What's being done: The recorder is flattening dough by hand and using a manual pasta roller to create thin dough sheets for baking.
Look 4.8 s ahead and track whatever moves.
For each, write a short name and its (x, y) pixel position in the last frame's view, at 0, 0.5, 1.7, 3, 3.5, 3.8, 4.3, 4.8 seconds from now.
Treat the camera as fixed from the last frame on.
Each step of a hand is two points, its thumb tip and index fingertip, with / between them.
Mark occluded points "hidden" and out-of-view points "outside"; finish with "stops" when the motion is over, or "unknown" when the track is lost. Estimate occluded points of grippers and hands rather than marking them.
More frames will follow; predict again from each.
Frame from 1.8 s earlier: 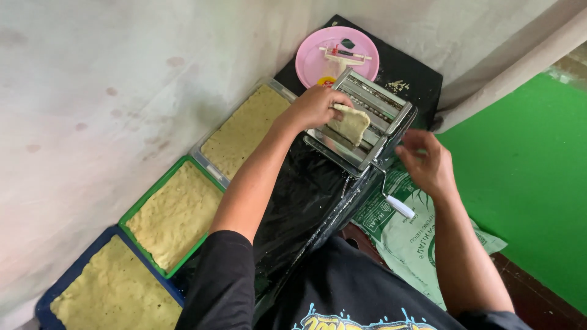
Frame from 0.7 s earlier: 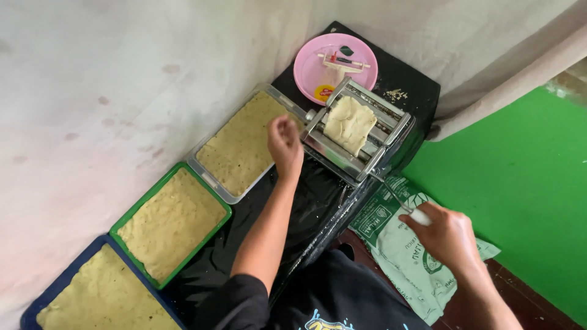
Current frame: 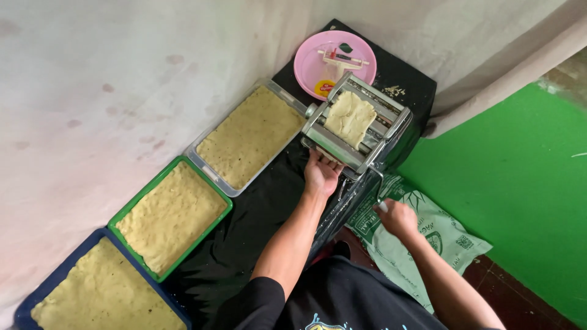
piece of pale dough: (349, 120) (351, 125) (342, 157) (337, 175) (334, 174) (335, 182) (324, 176) (318, 184)
pasta roller crank with white handle: (383, 205) (427, 204) (472, 166) (452, 160) (430, 211) (486, 184) (440, 168) (441, 209)
left hand: (310, 149)/(326, 145) (311, 158)/(322, 153) (314, 169)/(316, 170) (301, 193)/(306, 190) (290, 199)/(295, 196) (300, 214)/(296, 205) (355, 142)/(366, 137) (348, 133)/(368, 129)
right hand: (374, 206)/(384, 209) (412, 205)/(425, 199) (458, 162)/(476, 163) (446, 162)/(456, 156) (421, 218)/(432, 214) (474, 184)/(488, 180) (436, 170)/(443, 166) (434, 213)/(445, 207)

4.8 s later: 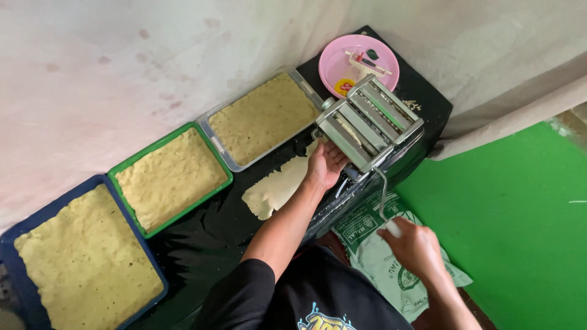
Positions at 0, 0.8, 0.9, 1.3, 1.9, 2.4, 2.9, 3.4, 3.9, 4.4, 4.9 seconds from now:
piece of pale dough: (283, 183) (290, 181) (290, 180) (302, 176) (286, 189) (271, 178) stops
pasta roller crank with white handle: (392, 227) (376, 236) (400, 223) (433, 176) (407, 171) stops
left hand: (319, 138)/(339, 137) (324, 158)/(324, 154) (316, 162)/(316, 157) (285, 187)/(283, 180) (256, 209)/(252, 201) (255, 227)/(248, 213) stops
right hand: (378, 231)/(391, 226) (367, 242)/(377, 238) (389, 232)/(401, 220) (422, 178)/(446, 170) (323, 145)/(324, 130) (340, 156)/(338, 145) (341, 170)/(340, 148) (345, 161)/(345, 154) (287, 177)/(285, 171) (349, 167)/(343, 159) (300, 153)/(294, 147)

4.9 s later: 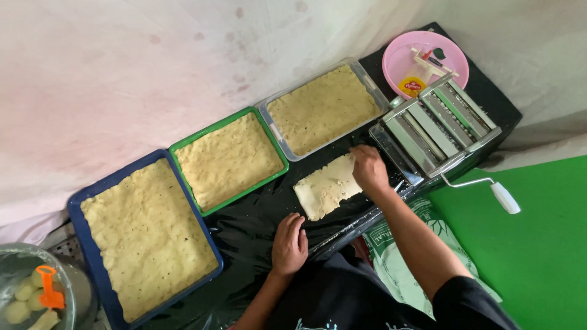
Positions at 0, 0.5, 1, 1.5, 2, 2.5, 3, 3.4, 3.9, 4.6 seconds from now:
piece of pale dough: (328, 186) (328, 186) (329, 183) (329, 192) (314, 196) (311, 191) (305, 192) (316, 214) (321, 210) (302, 199)
left hand: (302, 230)/(301, 217) (301, 230)/(298, 217) (319, 207)/(321, 201) (349, 159)/(355, 160) (320, 170)/(323, 172) (284, 201)/(294, 194) (338, 220)/(345, 192) (329, 211)/(334, 188) (328, 208)/(338, 186) (332, 215)/(341, 196)
right hand: (356, 159)/(350, 152) (375, 170)/(366, 162) (351, 184)/(352, 183) (360, 182)/(366, 176) (339, 193)/(344, 190) (303, 220)/(305, 212) (363, 203)/(367, 197) (347, 210)/(350, 202) (340, 217)/(343, 209) (347, 217)/(350, 209)

